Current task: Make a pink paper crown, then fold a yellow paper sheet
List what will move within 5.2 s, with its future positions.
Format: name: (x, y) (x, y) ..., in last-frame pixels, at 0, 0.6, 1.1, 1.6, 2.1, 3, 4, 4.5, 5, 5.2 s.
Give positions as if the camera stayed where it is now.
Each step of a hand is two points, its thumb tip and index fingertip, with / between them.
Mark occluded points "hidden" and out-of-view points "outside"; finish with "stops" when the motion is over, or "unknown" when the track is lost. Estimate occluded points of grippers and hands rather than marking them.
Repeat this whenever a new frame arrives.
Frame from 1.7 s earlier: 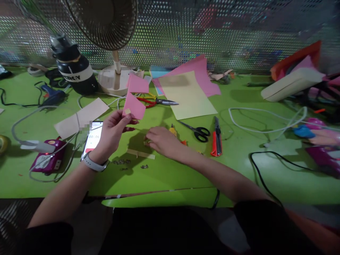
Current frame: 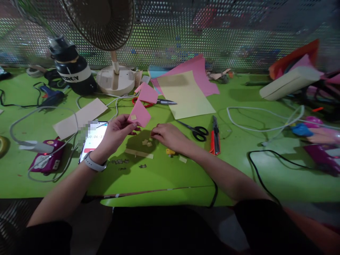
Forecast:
pink paper crown cutout: (143, 107) (145, 109) (147, 110) (151, 114) (156, 118) stops
yellow hot glue gun: (171, 149) (174, 143) (183, 130) (183, 141) (178, 145) (174, 146) stops
left hand: (139, 125)/(138, 122) (142, 125)/(139, 124) (142, 126)/(141, 124) (146, 131)/(144, 129) (149, 136)/(148, 134) stops
right hand: (153, 136)/(151, 138) (184, 150)/(179, 144) (186, 140)/(182, 130) (171, 152)/(179, 147) (168, 154)/(176, 150) (166, 155)/(175, 151) stops

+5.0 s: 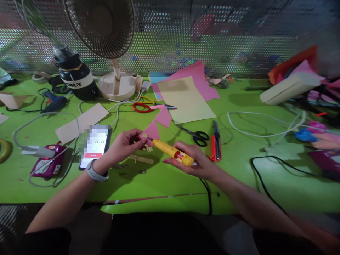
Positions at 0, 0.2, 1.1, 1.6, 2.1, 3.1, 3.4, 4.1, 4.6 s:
pink paper crown cutout: (156, 124) (156, 124) (156, 125) (156, 125) (157, 125) (147, 117) (146, 117) (147, 119) (150, 119)
yellow hot glue gun: (173, 152) (173, 152) (172, 153) (174, 152) (173, 153) (173, 144) (173, 145) (172, 149) (172, 149)
small yellow paper square: hidden hidden hidden hidden hidden (151, 145) (151, 145) (151, 145) (151, 137)
left hand: (149, 142)/(149, 141) (150, 142)/(149, 141) (149, 142)/(150, 142) (150, 142)/(150, 142) (149, 142)/(150, 141) (144, 133)/(142, 130) (143, 133)/(141, 130) (143, 134)/(142, 131) (146, 136)/(143, 135)
right hand: (165, 162)/(176, 159) (165, 161)/(176, 158) (165, 163)/(176, 159) (166, 162)/(177, 158) (166, 163)/(176, 158) (174, 149)/(174, 141) (154, 147)/(155, 145) (152, 148)/(152, 148) (150, 142)/(147, 135)

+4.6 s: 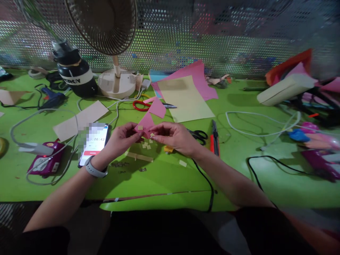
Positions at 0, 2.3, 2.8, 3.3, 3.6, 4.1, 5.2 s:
pink paper crown cutout: (150, 118) (149, 118) (147, 120) (152, 129) (147, 139) (150, 127) (153, 125)
small yellow paper square: (152, 135) hidden hidden hidden hidden hidden (158, 140)
folded peach paper strip: (218, 79) (218, 79) (231, 58) (183, 44) (46, 95) (91, 113) (91, 113)
left hand: (147, 135)/(144, 133) (144, 132)/(143, 132) (142, 131)/(141, 133) (147, 140)/(145, 141) (146, 143)/(145, 142) (145, 140)/(145, 139) (149, 136)/(147, 135)
right hand: (151, 140)/(148, 133) (227, 61)/(227, 58) (241, 55)/(245, 45) (214, 62)/(217, 18) (43, 97)/(10, 58) (153, 136)/(144, 136) (155, 139)/(159, 141)

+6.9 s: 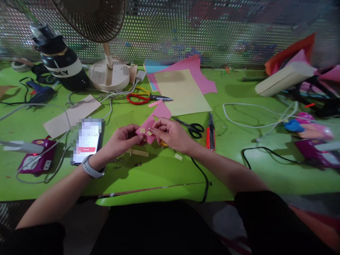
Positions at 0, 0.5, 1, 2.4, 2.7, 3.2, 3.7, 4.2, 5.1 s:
right hand: (148, 131)/(153, 133) (148, 135)/(153, 136) (149, 137)/(152, 138) (150, 133)/(154, 132) (154, 128)/(159, 128) (152, 132)/(153, 131) (149, 134)/(151, 137) (149, 137)/(151, 137) (149, 139)/(153, 138)

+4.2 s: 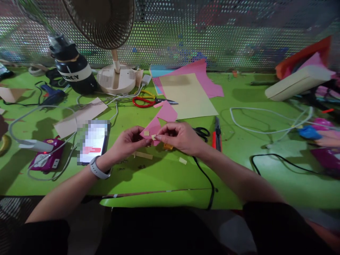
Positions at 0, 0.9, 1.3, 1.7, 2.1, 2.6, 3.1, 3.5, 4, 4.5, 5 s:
pink paper crown cutout: (158, 121) (161, 125) (160, 125) (161, 126) (160, 126) (160, 126) (159, 126) (160, 127) (160, 129) (158, 125) (158, 123)

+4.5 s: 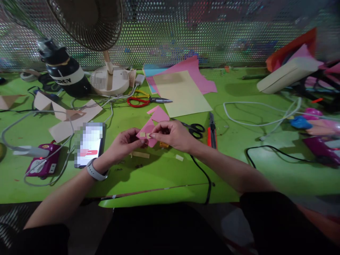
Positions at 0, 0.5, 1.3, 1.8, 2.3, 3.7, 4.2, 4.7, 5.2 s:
left hand: (148, 142)/(147, 138) (148, 141)/(147, 138) (148, 142)/(147, 139) (148, 141)/(147, 138) (147, 142)/(146, 138) (146, 142)/(144, 138) (144, 140)/(141, 138) (146, 142)/(143, 142) (145, 140)/(141, 142)
right hand: (148, 137)/(152, 137) (149, 136)/(152, 137) (150, 135)/(152, 137) (150, 136)/(152, 137) (149, 136)/(152, 137) (147, 138)/(151, 139) (153, 131)/(157, 132) (143, 139)/(150, 140) (145, 138)/(147, 141)

